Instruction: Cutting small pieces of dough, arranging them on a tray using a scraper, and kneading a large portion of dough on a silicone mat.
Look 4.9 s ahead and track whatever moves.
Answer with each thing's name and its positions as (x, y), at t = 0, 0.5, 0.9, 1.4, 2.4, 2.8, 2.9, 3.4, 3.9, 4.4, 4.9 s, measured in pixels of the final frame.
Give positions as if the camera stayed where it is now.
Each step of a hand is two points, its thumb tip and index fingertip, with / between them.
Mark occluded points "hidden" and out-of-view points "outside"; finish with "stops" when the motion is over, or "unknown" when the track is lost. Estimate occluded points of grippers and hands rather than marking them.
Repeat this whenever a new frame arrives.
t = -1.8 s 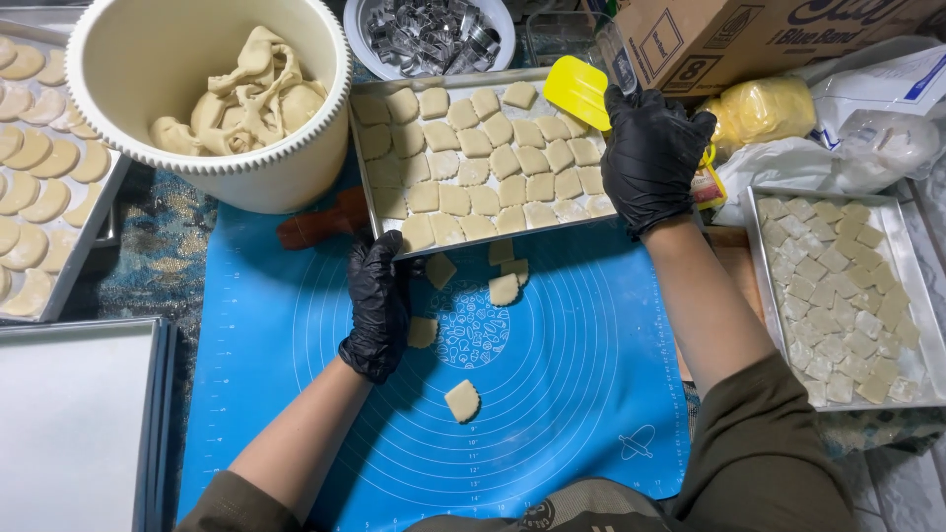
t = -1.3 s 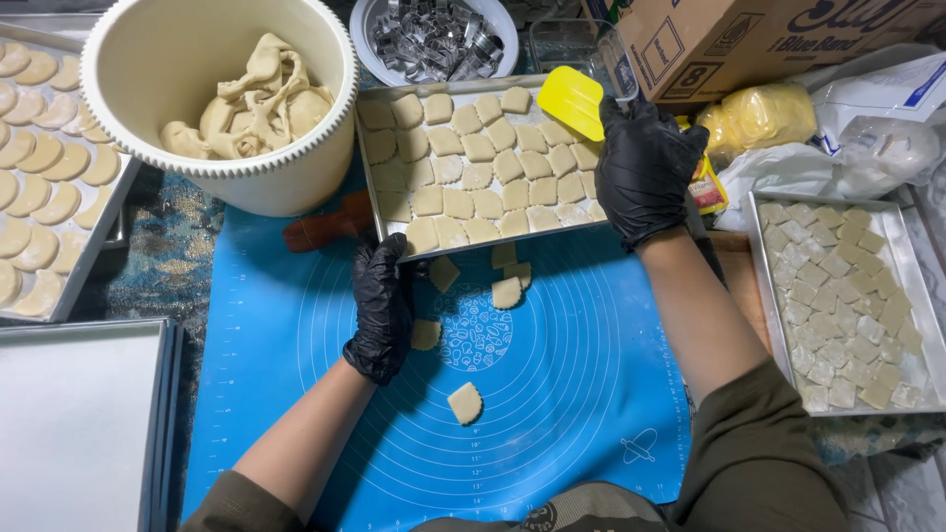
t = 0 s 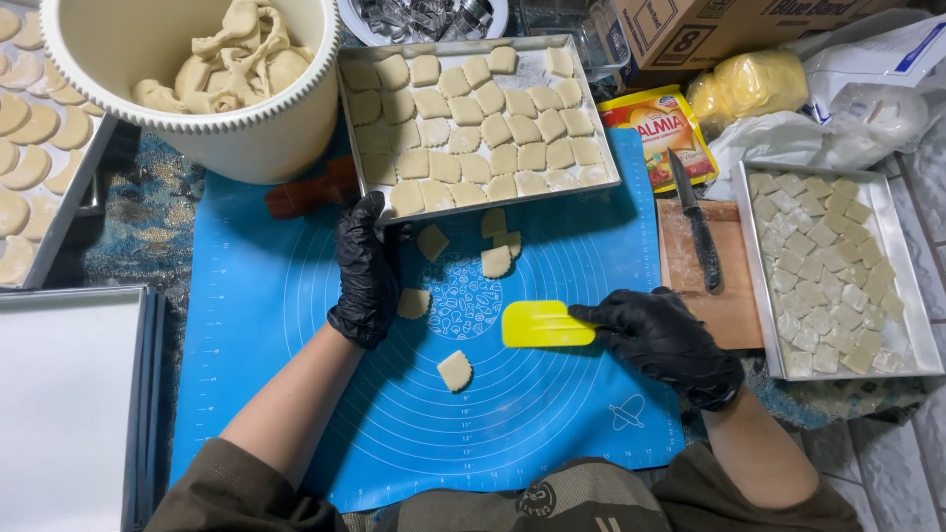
yellow plastic spatula: (591, 327) (545, 324) (635, 274) (629, 306) (645, 134) (591, 96) (598, 91) (597, 72) (594, 75) (607, 75) (609, 81)
small cut dough piece: (455, 371) (474, 336) (547, 276) (545, 261) (576, 92) (533, 63) (541, 62) (540, 43) (533, 50) (536, 50) (532, 59)
right hand: (590, 336)/(575, 313) (559, 341)/(533, 312) (641, 299)/(644, 268) (630, 319)/(635, 302) (652, 149)/(642, 114) (603, 120)/(594, 72) (610, 117)/(605, 66) (615, 99)/(605, 48) (614, 93)/(600, 51) (618, 101)/(614, 54) (612, 98)/(618, 55)

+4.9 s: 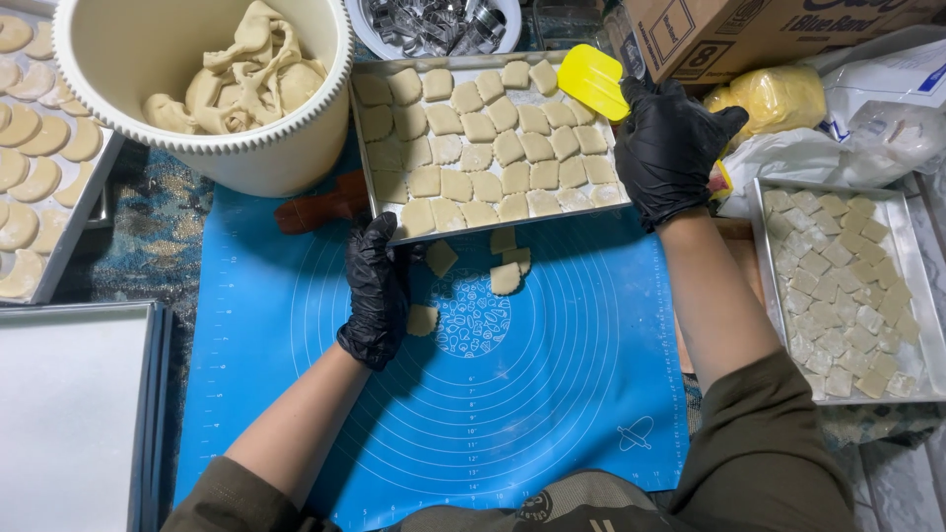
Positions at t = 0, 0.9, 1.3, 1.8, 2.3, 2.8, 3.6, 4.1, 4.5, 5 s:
yellow plastic spatula: (622, 100) (606, 89) (601, 104) (616, 105) (619, 98) (615, 109) (669, 145) (596, 277) (621, 277) (635, 283)
small cut dough piece: (506, 278) (506, 278) (506, 278) (506, 278) (506, 278) (506, 278) (506, 278) (506, 278) (535, 283) (551, 275)
small cut dough piece: (519, 259) (519, 259) (519, 259) (519, 259) (519, 259) (519, 259) (519, 259) (515, 260) (550, 263) (569, 257)
right hand: (624, 117)/(632, 75) (608, 104)/(621, 68) (616, 123)/(605, 79) (624, 119)/(627, 78) (626, 114)/(643, 78) (628, 126)/(629, 86) (678, 162)/(684, 126) (595, 283)/(589, 261) (615, 286)/(612, 266) (630, 294)/(629, 269)

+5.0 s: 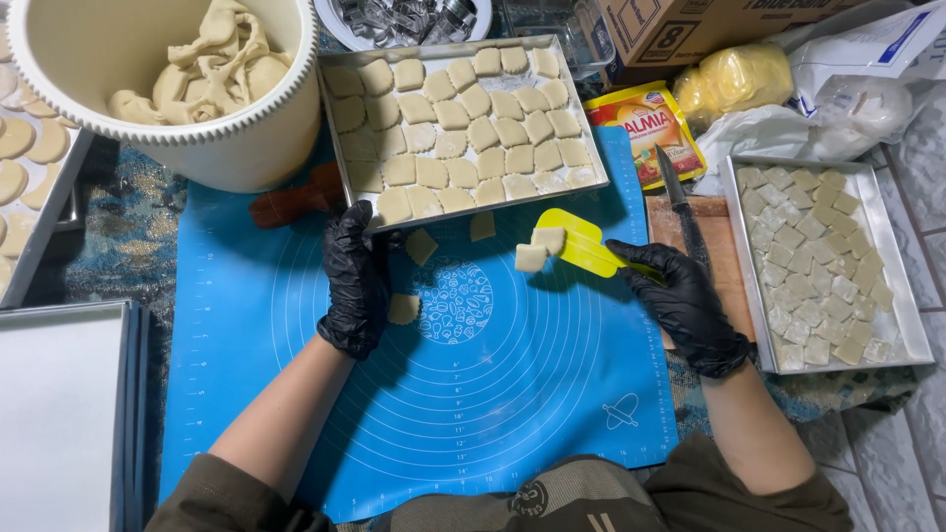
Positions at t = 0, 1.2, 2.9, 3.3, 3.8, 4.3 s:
yellow plastic spatula: (612, 260) (561, 106) (579, 97) (579, 95) (579, 90) (580, 105)
small cut dough piece: (531, 257) (519, 278) stops
small cut dough piece: (548, 239) (505, 69) (512, 79) (510, 79) hidden hidden
right hand: (608, 271)/(606, 246) (561, 123)/(559, 92) (585, 114)/(587, 79) (581, 109)/(584, 79) (577, 108)/(580, 70) (578, 123)/(590, 93)

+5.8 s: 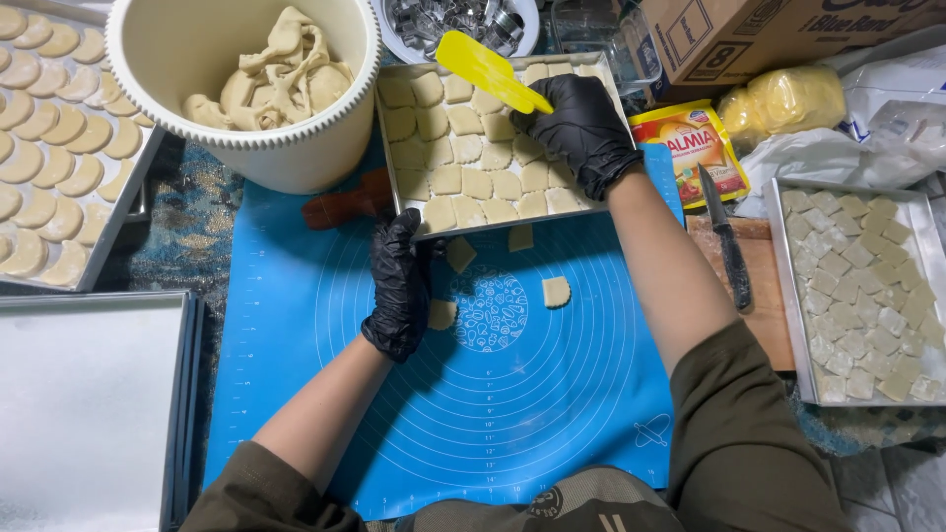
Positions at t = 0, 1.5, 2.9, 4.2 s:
yellow plastic spatula: (529, 98) (726, 282) (652, 150) (631, 105)
small cut dough piece: hidden (624, 275) (585, 105) (552, 93)
right hand: (507, 114)/(519, 103) (724, 300)/(721, 258) (644, 171)/(644, 137) (635, 104)/(650, 98)

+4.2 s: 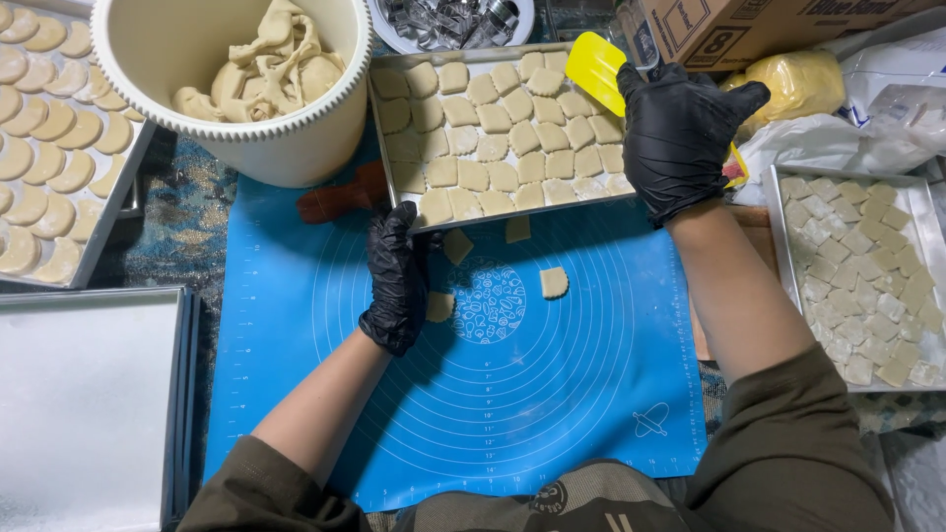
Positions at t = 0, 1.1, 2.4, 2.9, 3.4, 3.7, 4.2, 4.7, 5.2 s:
yellow plastic spatula: (627, 93) (610, 51) (609, 83) (610, 105) (652, 104) (609, 102) (592, 131) (616, 94) (690, 171)
left hand: (406, 209)/(407, 201) (409, 209)/(411, 204) (405, 207)/(408, 198) (405, 207)/(407, 190) (403, 206)/(407, 199) (404, 202)/(407, 197) (405, 195)/(408, 208) (404, 195)/(409, 208) (399, 202)/(415, 183)
right hand: (631, 92)/(646, 86) (678, 50)/(709, 29) (691, 94)/(696, 83) (751, 116)/(697, 86) (665, 107)/(664, 75) (630, 121)/(626, 94) (588, 153)/(619, 135) (594, 133)/(640, 117) (730, 208)/(721, 168)

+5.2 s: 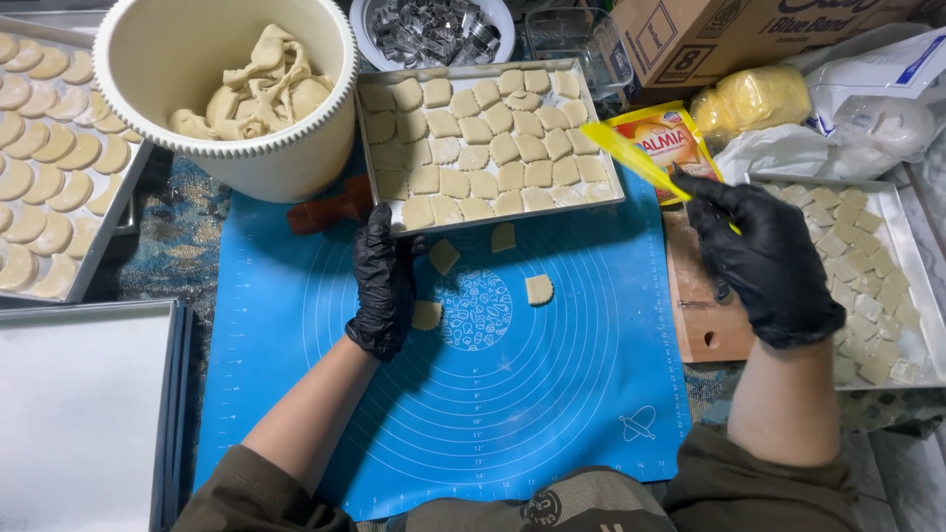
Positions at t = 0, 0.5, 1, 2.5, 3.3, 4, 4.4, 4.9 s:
metal tray of rounded dough pieces: (485, 148) (481, 142) (554, 171) (850, 290) (869, 293) stops
yellow plastic spatula: (656, 177) (605, 272) (604, 276) (604, 276) (604, 276) (578, 267) (610, 265) (622, 257)
left hand: (382, 212)/(398, 194) (399, 198)/(391, 208) (465, 244)/(459, 237) (434, 282)/(446, 259) (530, 416)/(542, 374) (456, 312)/(441, 272) (452, 323)/(435, 290) (454, 338)/(441, 301)
right hand: (691, 209)/(682, 173) (617, 280)/(614, 253) (658, 236)/(645, 214) (905, 372)/(941, 353) (870, 288)/(928, 262) (573, 287)/(570, 261) (592, 284)/(582, 258) (529, 313)/(518, 281)

